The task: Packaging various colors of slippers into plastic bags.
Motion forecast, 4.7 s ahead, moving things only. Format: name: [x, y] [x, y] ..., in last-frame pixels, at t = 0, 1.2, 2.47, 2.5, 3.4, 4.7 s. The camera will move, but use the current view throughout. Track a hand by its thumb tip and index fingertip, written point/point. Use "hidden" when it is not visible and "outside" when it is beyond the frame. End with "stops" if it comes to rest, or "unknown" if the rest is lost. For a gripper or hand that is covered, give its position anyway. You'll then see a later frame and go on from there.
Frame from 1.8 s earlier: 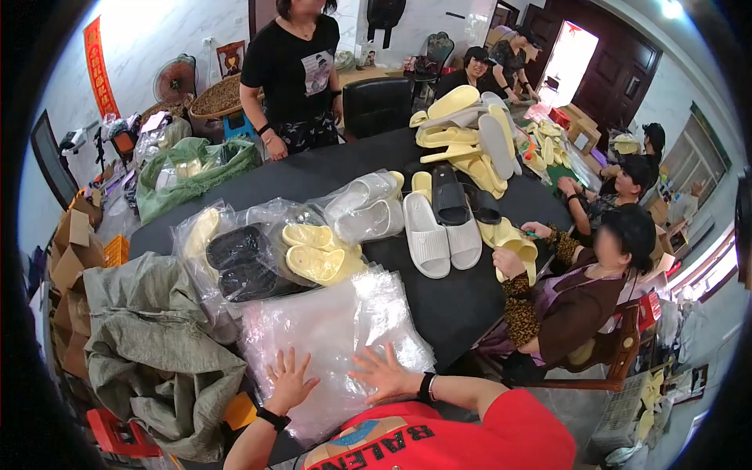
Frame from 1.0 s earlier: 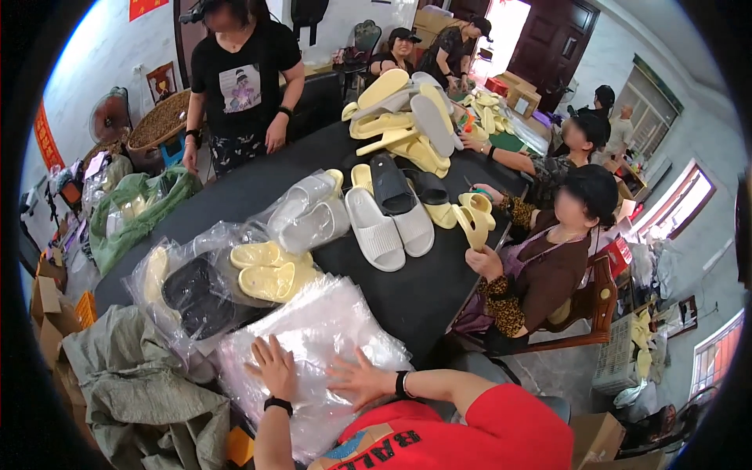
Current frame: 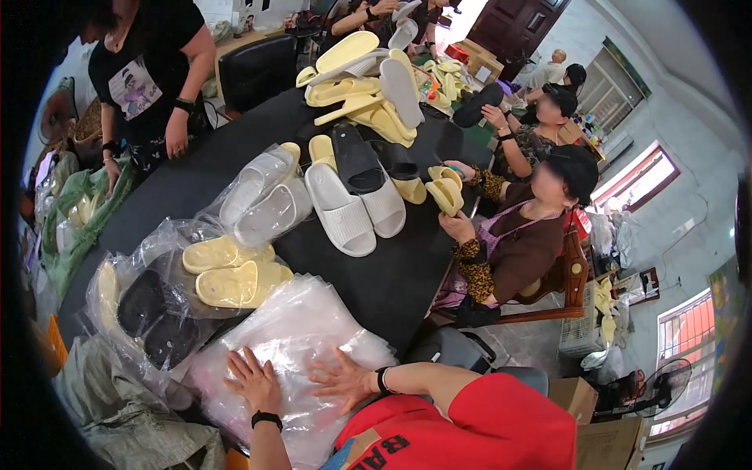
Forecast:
gray-green woven sack: [129, 417] [129, 417] [129, 417] [129, 417] [150, 440] hidden
right hand: [343, 414]/[313, 392] [344, 364]/[326, 339] [350, 340]/[333, 320] [350, 339]/[332, 320] [336, 317]/[331, 306] outside/[156, 421]

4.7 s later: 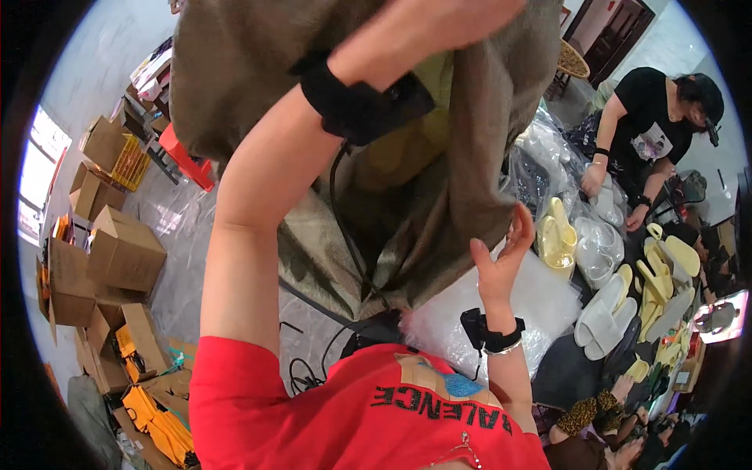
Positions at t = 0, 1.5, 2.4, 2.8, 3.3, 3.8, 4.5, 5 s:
gray-green woven sack: [382, 153] [389, 168] stops
pair of yellow slippers: hidden [501, 274] [494, 304] [489, 301] [478, 305] [481, 308] [414, 242] [511, 306]
clear plastic bag: hidden [432, 252] [488, 313] [482, 309] [472, 310] [482, 313] [507, 322] [499, 317]
left hand: outside [513, 251]/[504, 230] [451, 288]/[457, 276] [452, 283]/[451, 268] [446, 273]/[465, 263] [469, 308]/[473, 299] [407, 255]/[413, 245] [508, 310]/[511, 304]
right hand: [465, 242]/[514, 203] [523, 300]/[509, 273] [532, 326]/[536, 324] [528, 327]/[531, 319] [515, 323]/[516, 317] [525, 331]/[521, 332] [552, 369]/[548, 369] [512, 373]/[513, 369]

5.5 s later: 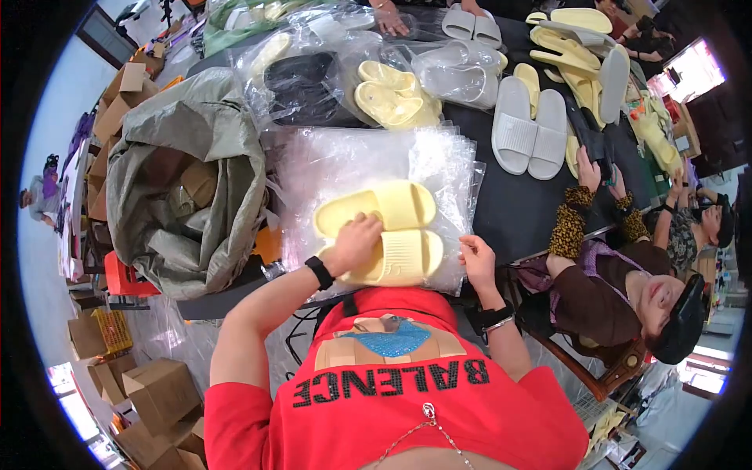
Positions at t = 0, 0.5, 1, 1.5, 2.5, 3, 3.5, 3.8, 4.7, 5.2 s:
gray-green woven sack: [186, 182] [186, 182] [186, 182] [186, 182] [186, 182] [186, 182] [180, 186] [199, 171] stops
pair of yellow slippers: [378, 233] [312, 194] [396, 190] [400, 182] [537, 100] stops
left hand: [372, 240]/[376, 230] [299, 203]/[296, 193] [396, 197]/[398, 189] [392, 193]/[397, 185] [374, 197]/[381, 190] [332, 236]/[333, 222] [210, 214]/[207, 203] [198, 202]/[200, 196] [217, 181]/[208, 170] [214, 186]/[202, 170]
right hand: [464, 246]/[462, 240] [462, 255]/[463, 247] [451, 260]/[450, 255] [465, 239]/[485, 214] [550, 154]/[570, 145] [459, 202]/[485, 176] [410, 269]/[413, 232] [409, 268]/[410, 230] [427, 270]/[429, 230] [422, 269]/[424, 230]

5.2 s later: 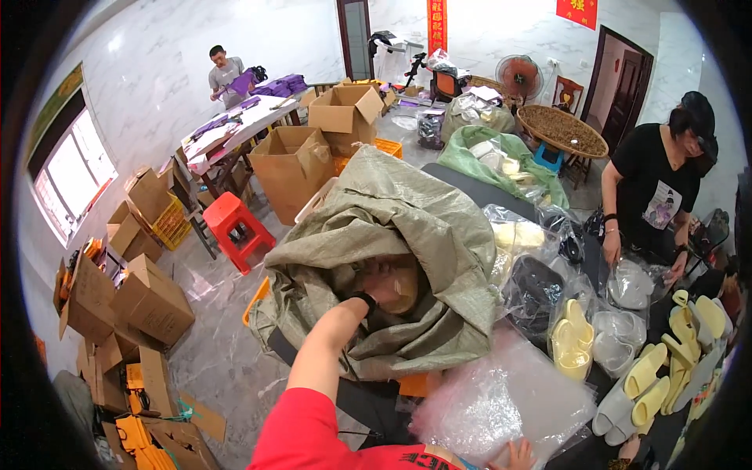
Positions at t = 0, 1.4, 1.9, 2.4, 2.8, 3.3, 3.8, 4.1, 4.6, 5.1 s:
pair of yellow slippers: hidden [479, 386] [509, 416] [514, 411] [489, 421] [481, 417] [483, 418] [471, 416] [395, 302] [452, 367]
clear plastic bag: hidden [476, 385] [503, 417] [507, 410] [490, 416] [478, 412] [487, 406] [517, 410] [505, 408] [505, 408]
pair of pink slippers in a clear bag: [390, 282] [416, 338] stops
left hand: [390, 289]/[389, 266] [419, 368]/[436, 354] [454, 389]/[458, 374] [469, 377]/[474, 367] [466, 434]/[481, 423] [479, 421]/[484, 415] [477, 424]/[481, 422] [470, 416]/[474, 410] [382, 299]/[390, 279] [471, 361]/[483, 355]
right hand: [491, 466]/[514, 441] [501, 438]/[528, 414] [540, 448]/[554, 438] [559, 428]/[559, 424] [540, 420]/[538, 423] [540, 411]/[531, 415] [553, 409]/[550, 409] [583, 414]/[579, 415] [602, 421]/[598, 425] [583, 424]/[595, 421]

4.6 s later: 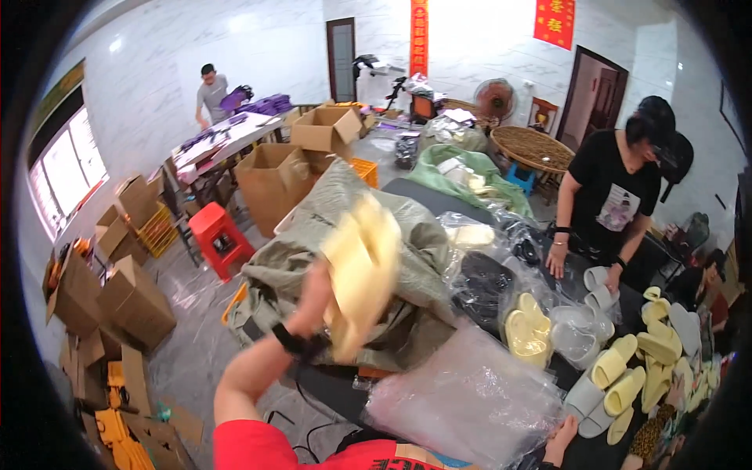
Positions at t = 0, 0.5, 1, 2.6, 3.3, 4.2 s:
pair of yellow slippers: [358, 276] [409, 338] [441, 411] [610, 397] [631, 364] [631, 364]
left hand: [345, 265]/[353, 251] [419, 324]/[431, 322] [442, 408]/[455, 396] [498, 423]/[513, 418] [415, 375]/[423, 352] [426, 377]/[442, 362]
right hand: [574, 417]/[570, 421] [550, 415]/[565, 415] [493, 452]/[520, 444] [604, 442]/[625, 431] [503, 452]/[517, 442] [512, 438]/[522, 426]

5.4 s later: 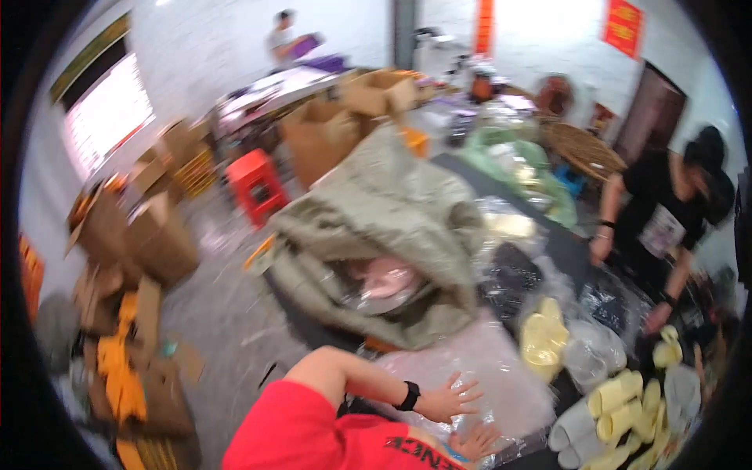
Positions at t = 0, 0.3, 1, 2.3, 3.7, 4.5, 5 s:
pair of pink slippers in a clear bag: [383, 280] [383, 280] [366, 269] [382, 277] [454, 376] [447, 381] [452, 387]
left hand: [448, 411]/[472, 399] [421, 417]/[446, 402] [359, 278]/[353, 258] [345, 270]/[357, 261] [412, 349]/[427, 335] [426, 366]/[452, 365] [433, 389]/[447, 387]
right hand: [448, 435]/[477, 419] [458, 426]/[485, 412] [448, 430]/[458, 422] [391, 333]/[424, 325] [482, 439]/[489, 437] [489, 425]/[499, 419] [509, 410]/[504, 409]

